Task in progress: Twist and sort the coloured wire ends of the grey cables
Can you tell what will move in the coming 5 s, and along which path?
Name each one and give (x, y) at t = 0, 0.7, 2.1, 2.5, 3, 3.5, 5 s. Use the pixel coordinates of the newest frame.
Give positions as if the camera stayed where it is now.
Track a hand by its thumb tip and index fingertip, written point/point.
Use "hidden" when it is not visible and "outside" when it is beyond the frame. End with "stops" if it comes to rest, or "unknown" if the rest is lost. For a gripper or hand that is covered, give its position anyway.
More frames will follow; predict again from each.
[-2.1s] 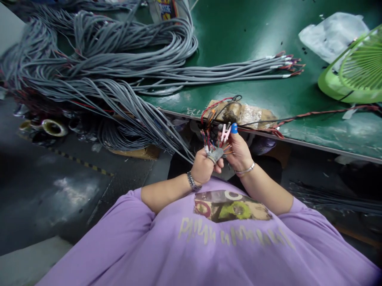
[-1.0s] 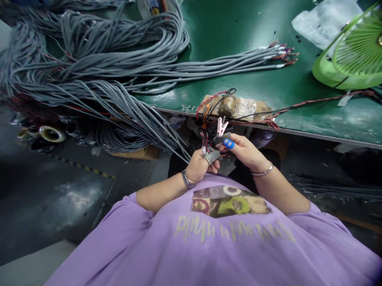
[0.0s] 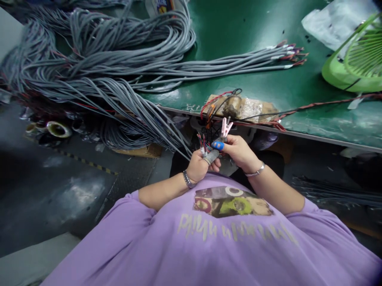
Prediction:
left hand: (220, 150)/(217, 161) (218, 148)/(217, 159) (217, 147)/(215, 155) (216, 147)/(215, 155) (215, 146)/(214, 154) (216, 146)/(214, 154) (223, 143)/(222, 152)
right hand: (214, 145)/(217, 146) (216, 146)/(220, 148) (215, 145)/(219, 148) (216, 146)/(218, 148) (216, 144)/(220, 149) (241, 123)/(227, 137) (234, 117)/(224, 128)

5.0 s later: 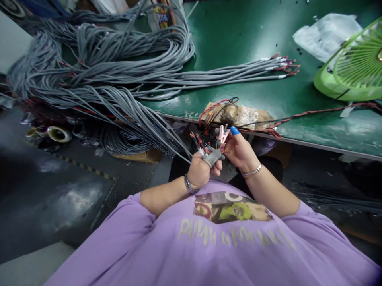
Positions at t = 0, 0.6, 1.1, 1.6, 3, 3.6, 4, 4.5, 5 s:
bunch of grey cables with coloured wire ends: (205, 151) (205, 150) (205, 151) (203, 150) (213, 160) (205, 154) (198, 152) (204, 150) (207, 151)
left hand: (221, 150)/(220, 158) (220, 148)/(219, 158) (220, 149)/(219, 159) (217, 148)/(216, 154) (228, 165)/(219, 171) (219, 156)/(216, 163) (214, 151)/(213, 160) (219, 148)/(217, 157) (221, 149)/(218, 158)
right hand: (231, 125)/(222, 135) (231, 120)/(219, 134) (234, 120)/(221, 134) (231, 123)/(220, 133) (218, 156)/(219, 157) (215, 153)/(217, 152) (225, 138)/(223, 144) (233, 124)/(221, 138) (232, 120)/(222, 132)

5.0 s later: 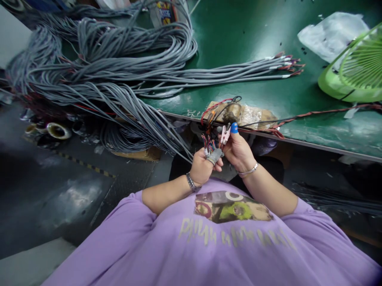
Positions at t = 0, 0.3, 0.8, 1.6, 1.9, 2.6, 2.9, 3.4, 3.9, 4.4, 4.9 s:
bunch of grey cables with coloured wire ends: (209, 150) (206, 152) (205, 151) (207, 147) (206, 151) (207, 148) (208, 149) (202, 151) (200, 151) (209, 152) (211, 168)
left hand: (224, 149)/(219, 157) (221, 151)/(218, 158) (219, 152)/(217, 161) (224, 149)/(220, 156) (222, 152)/(219, 161) (222, 147)/(218, 156) (222, 149)/(218, 156) (216, 149)/(218, 153) (214, 145)/(218, 145) (219, 148)/(227, 150) (227, 166)/(231, 168)
right hand: (235, 119)/(224, 131) (238, 120)/(222, 133) (230, 124)/(222, 134) (237, 119)/(221, 132) (239, 119)/(221, 133) (231, 121)/(224, 131) (234, 121)/(223, 132) (237, 131)/(231, 139) (237, 146)/(236, 146) (233, 176)/(228, 169) (249, 173)/(252, 167)

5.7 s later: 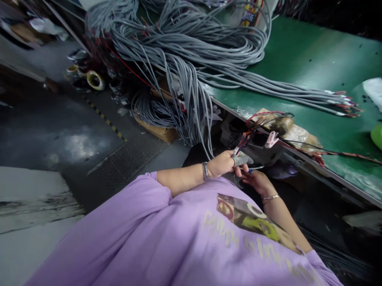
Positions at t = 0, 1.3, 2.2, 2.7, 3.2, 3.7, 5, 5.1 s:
bunch of grey cables with coloured wire ends: (235, 153) (236, 161) (234, 160) (239, 158) (240, 157) (249, 155) (245, 152) (245, 152)
left hand: (255, 158)/(250, 166) (258, 166)/(257, 164) (258, 166)/(260, 167) (255, 162)/(254, 161) (257, 162)/(256, 162) (262, 165)/(249, 168) (259, 160)/(246, 165) (259, 161)/(246, 166)
right hand: (246, 171)/(246, 170) (250, 169)/(249, 169) (258, 170)/(260, 167) (278, 180)/(277, 173) (241, 172)/(240, 167) (258, 157)/(256, 157) (258, 155)/(255, 156) (255, 156)/(252, 155)

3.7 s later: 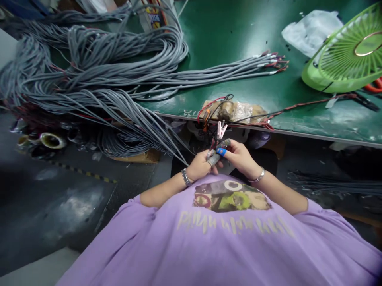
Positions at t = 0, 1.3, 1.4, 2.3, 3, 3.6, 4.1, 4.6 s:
bunch of grey cables with coloured wire ends: (211, 151) (207, 150) (207, 150) (205, 148) (200, 148) (203, 149) (205, 150) (208, 142)
left hand: (224, 155)/(219, 161) (220, 152)/(215, 160) (220, 153)/(215, 160) (219, 150)/(213, 157) (212, 147)/(209, 152) (216, 150)/(210, 157) (218, 152)/(211, 157) (219, 146)/(216, 149)
right hand: (217, 151)/(219, 149) (215, 149)/(218, 149) (214, 152)/(215, 149) (215, 148)/(218, 149) (213, 151)/(217, 151) (215, 149)/(218, 150) (231, 128)/(226, 138) (229, 119)/(217, 133)

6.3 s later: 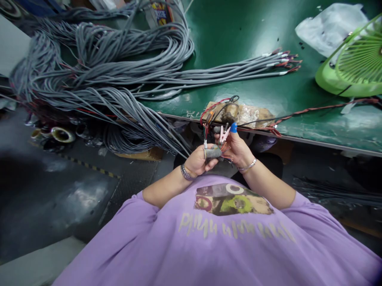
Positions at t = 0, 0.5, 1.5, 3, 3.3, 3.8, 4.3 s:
bunch of grey cables with coloured wire ends: (208, 147) (208, 148) (209, 148) (207, 152) (211, 154) (213, 156) (206, 150)
left hand: (223, 150)/(218, 154) (222, 153)/(218, 155) (224, 150)/(215, 157) (222, 151)/(216, 159) (224, 157)/(217, 163) (227, 160)/(219, 164) (221, 149)/(215, 156)
right hand: (233, 118)/(219, 132) (236, 119)/(221, 132) (230, 120)/(221, 131) (235, 121)/(222, 136) (230, 145)/(224, 151) (218, 155)/(219, 154) (235, 120)/(222, 136)

